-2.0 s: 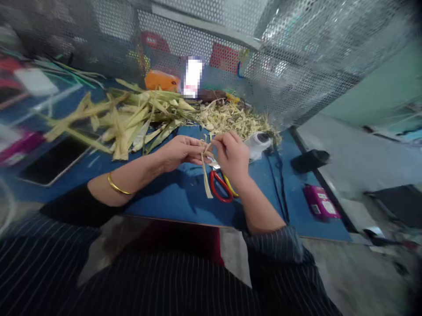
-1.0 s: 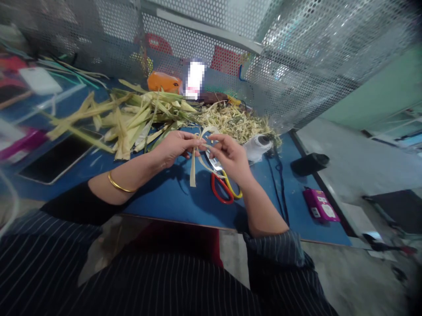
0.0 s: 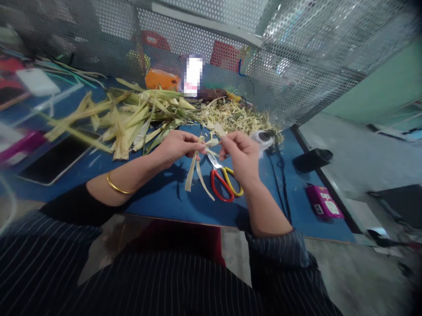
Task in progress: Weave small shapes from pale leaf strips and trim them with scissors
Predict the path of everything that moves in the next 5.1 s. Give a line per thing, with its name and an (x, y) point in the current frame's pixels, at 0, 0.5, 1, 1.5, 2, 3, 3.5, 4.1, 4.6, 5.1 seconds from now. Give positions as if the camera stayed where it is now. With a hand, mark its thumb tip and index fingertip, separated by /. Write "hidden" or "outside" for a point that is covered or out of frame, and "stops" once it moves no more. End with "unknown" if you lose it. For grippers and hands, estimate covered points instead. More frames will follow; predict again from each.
pale woven leaf strips: (202, 147) (204, 149) (204, 149) (201, 154) (206, 167) (204, 153) (203, 151) (202, 148) (198, 143) (198, 142)
left hand: (207, 147)/(205, 149) (210, 148)/(206, 151) (208, 150)/(206, 152) (206, 160)/(209, 163) (210, 174)/(212, 173) (211, 156)/(207, 161) (210, 153)/(207, 157) (208, 145)/(206, 146) (202, 142)/(205, 140) (206, 142)/(207, 140)
right hand: (223, 136)/(222, 146) (213, 151)/(214, 158) (212, 152)/(216, 159) (205, 150)/(207, 155) (209, 144)/(213, 152) (215, 146)/(212, 146) (213, 147)/(210, 151) (201, 159)/(195, 159) (198, 170)/(191, 173) (207, 150)/(211, 145)

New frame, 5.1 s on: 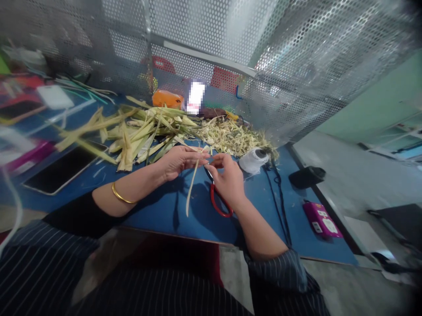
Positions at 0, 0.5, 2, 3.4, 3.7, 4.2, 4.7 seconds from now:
pale woven leaf strips: (200, 157) (199, 158) (208, 175) (204, 157) (203, 158) (209, 165) (211, 166)
left hand: (207, 158)/(207, 156) (204, 155)/(204, 154) (216, 182)/(213, 187) (206, 152)/(209, 153) (209, 158)/(206, 153) (212, 170)/(213, 161) (214, 169)/(212, 166)
right hand: (207, 165)/(212, 160) (213, 162)/(211, 164) (212, 162)/(212, 163) (210, 171)/(207, 170) (209, 165)/(209, 171) (211, 161)/(215, 168) (214, 160)/(219, 168)

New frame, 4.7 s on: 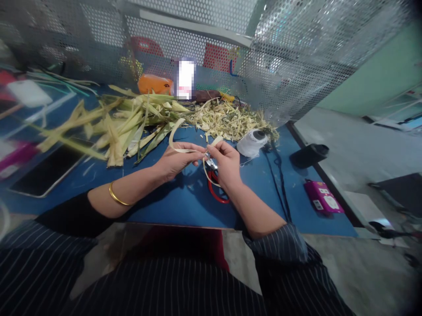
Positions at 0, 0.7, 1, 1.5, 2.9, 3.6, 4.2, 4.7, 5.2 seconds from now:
pale woven leaf strips: (204, 154) (201, 159) (199, 162) (195, 166) (197, 160) (194, 147) (195, 148) (197, 160) (192, 144)
left hand: (208, 156)/(206, 153) (207, 158)/(205, 157) (209, 163)/(206, 166) (207, 172)/(202, 176) (208, 169)/(207, 171) (199, 140)/(199, 142) (200, 145)/(198, 143) (204, 158)/(202, 160) (194, 141)/(193, 140)
right hand: (207, 146)/(214, 154) (207, 146)/(210, 156) (204, 149)/(203, 148) (197, 160)/(198, 165) (197, 156)/(197, 157) (194, 156)/(196, 165) (201, 153)/(201, 161) (217, 142)/(214, 146) (198, 157)/(198, 167)

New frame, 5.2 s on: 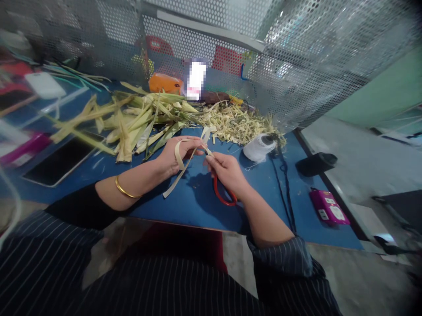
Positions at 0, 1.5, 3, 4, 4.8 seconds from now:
pale woven leaf strips: (201, 145) (208, 153) (203, 148) (201, 147) (207, 147)
left hand: (204, 142)/(203, 141) (212, 152)/(211, 151) (207, 144)/(207, 143) (205, 144)/(204, 142) (212, 146)/(212, 144)
right hand: (206, 158)/(206, 168) (228, 145)/(226, 136) (204, 161)/(208, 171) (203, 162)/(205, 167) (212, 153)/(211, 150)

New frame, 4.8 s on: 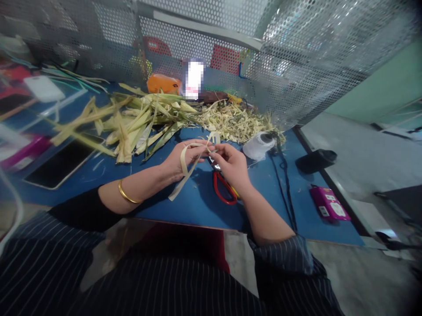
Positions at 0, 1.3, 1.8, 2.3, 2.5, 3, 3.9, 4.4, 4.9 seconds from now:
pale woven leaf strips: (206, 147) (199, 143) (198, 144) (204, 154) (208, 160) (201, 155) (204, 151) stops
left hand: (211, 145)/(211, 144) (204, 137)/(200, 138) (201, 138)/(200, 136) (212, 152)/(210, 155) (213, 174)/(216, 175) (205, 147)/(204, 147) (206, 146)/(208, 146) (206, 149)/(207, 151) (204, 150)/(210, 148)
right hand: (211, 153)/(210, 150) (210, 157)/(211, 160) (206, 156)/(205, 157) (215, 152)/(214, 152) (205, 158)/(206, 158) (201, 176)/(199, 175) (220, 152)/(216, 155) (221, 151)/(217, 138) (218, 158)/(215, 138)

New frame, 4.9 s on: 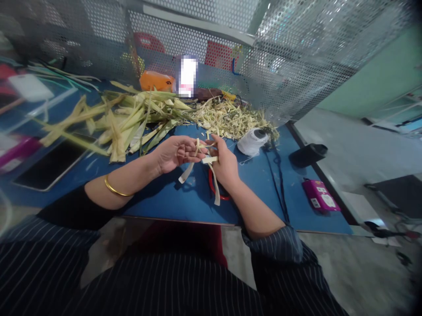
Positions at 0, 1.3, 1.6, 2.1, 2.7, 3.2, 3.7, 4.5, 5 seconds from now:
pale woven leaf strips: (201, 147) (209, 153) (208, 153) (202, 147) (201, 146) (200, 142) (197, 151) (199, 144) (199, 148)
left hand: (198, 147)/(204, 145) (210, 157)/(209, 158) (210, 154)/(207, 159) (202, 146)/(203, 146) (204, 146)/(201, 150) (202, 140)/(199, 142) (202, 143)/(201, 145) (201, 141)/(201, 140) (203, 147)/(202, 148)
right hand: (213, 155)/(209, 135) (213, 145)/(212, 150) (212, 143)/(211, 150) (209, 153)/(206, 154) (224, 144)/(216, 146) (211, 150)/(214, 150) (200, 165)/(192, 165) (211, 154)/(206, 151) (228, 146)/(222, 151)

